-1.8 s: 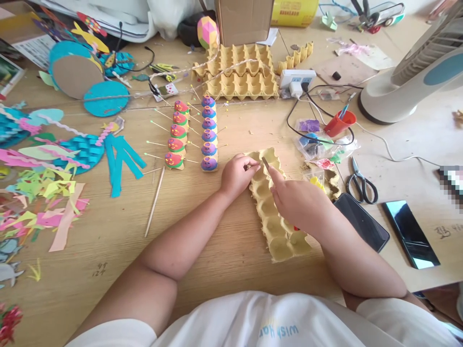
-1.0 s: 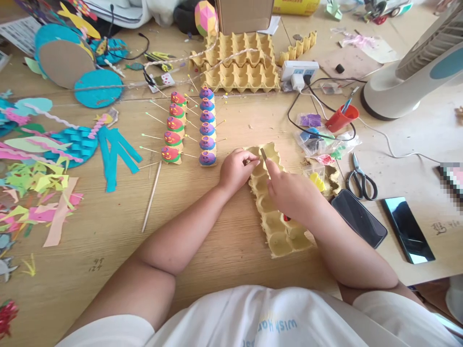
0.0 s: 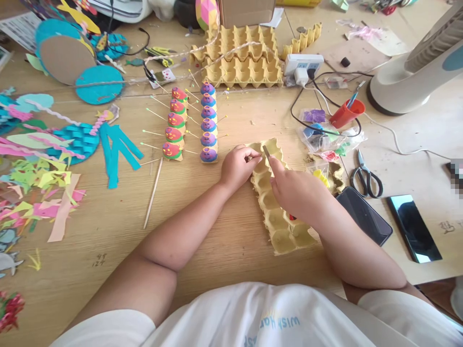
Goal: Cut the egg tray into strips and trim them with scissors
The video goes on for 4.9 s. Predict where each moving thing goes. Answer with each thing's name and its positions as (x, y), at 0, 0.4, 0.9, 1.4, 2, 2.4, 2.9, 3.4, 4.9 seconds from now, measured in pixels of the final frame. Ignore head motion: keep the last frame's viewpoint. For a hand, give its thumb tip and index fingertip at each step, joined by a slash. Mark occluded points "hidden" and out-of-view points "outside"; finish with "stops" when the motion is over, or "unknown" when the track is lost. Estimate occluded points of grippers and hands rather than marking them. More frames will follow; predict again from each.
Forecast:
red-handled utility knife: (269, 158) (271, 163) (268, 157) (270, 161) (271, 162) (268, 157) (283, 155) (278, 166) (278, 166)
right hand: (277, 182)/(275, 160) (276, 184)/(274, 160) (276, 182)/(275, 160) (276, 182)/(274, 161) (276, 184)/(274, 160) (275, 178)/(273, 158) (293, 173)/(284, 144) (290, 182)/(282, 159) (289, 186)/(282, 160)

